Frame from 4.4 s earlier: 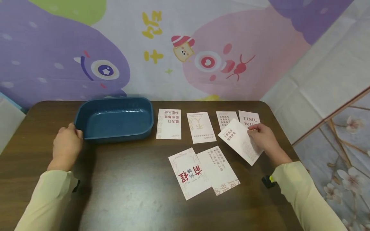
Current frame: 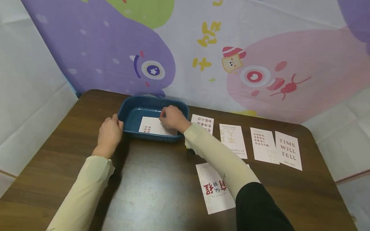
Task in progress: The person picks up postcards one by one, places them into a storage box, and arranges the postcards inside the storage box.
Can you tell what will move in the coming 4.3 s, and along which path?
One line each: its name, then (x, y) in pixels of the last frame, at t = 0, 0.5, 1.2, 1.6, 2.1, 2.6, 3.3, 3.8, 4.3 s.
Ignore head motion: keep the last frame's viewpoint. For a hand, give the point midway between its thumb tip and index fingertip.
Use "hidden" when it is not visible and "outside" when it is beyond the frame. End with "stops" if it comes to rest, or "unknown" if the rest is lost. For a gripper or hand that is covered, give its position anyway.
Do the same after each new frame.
white postcard with four text lines and gold characters: (254, 189) (254, 189) (254, 189) (254, 189) (260, 189) (262, 189) (274, 180) (280, 165) (270, 147)
right hand: (161, 117) (171, 116) (215, 131) (242, 154) (248, 176) (249, 178) (260, 162) (258, 146) (243, 127)

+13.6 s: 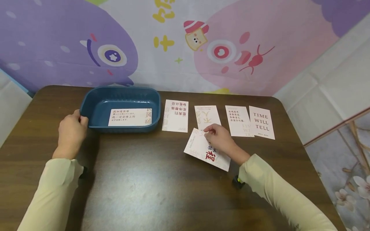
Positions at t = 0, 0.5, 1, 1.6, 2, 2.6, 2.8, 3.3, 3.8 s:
white postcard with large red calligraphy: (208, 150) (208, 126) (202, 114) (195, 104) (188, 99) (180, 94) (177, 94) (170, 92) (165, 91)
right hand: (203, 132) (200, 110) (193, 99) (187, 89) (181, 85) (173, 80) (169, 80) (163, 79) (159, 78)

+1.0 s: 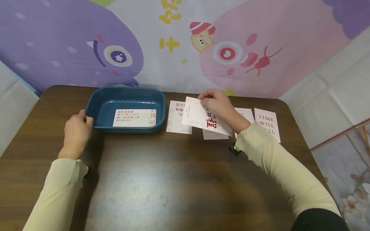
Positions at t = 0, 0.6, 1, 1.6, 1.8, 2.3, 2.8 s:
white postcard with large red calligraphy: (207, 116) (200, 105) (193, 100) (186, 96) (183, 95) (175, 93) (171, 92)
right hand: (198, 100) (192, 90) (186, 86) (178, 82) (174, 81) (169, 80) (164, 79)

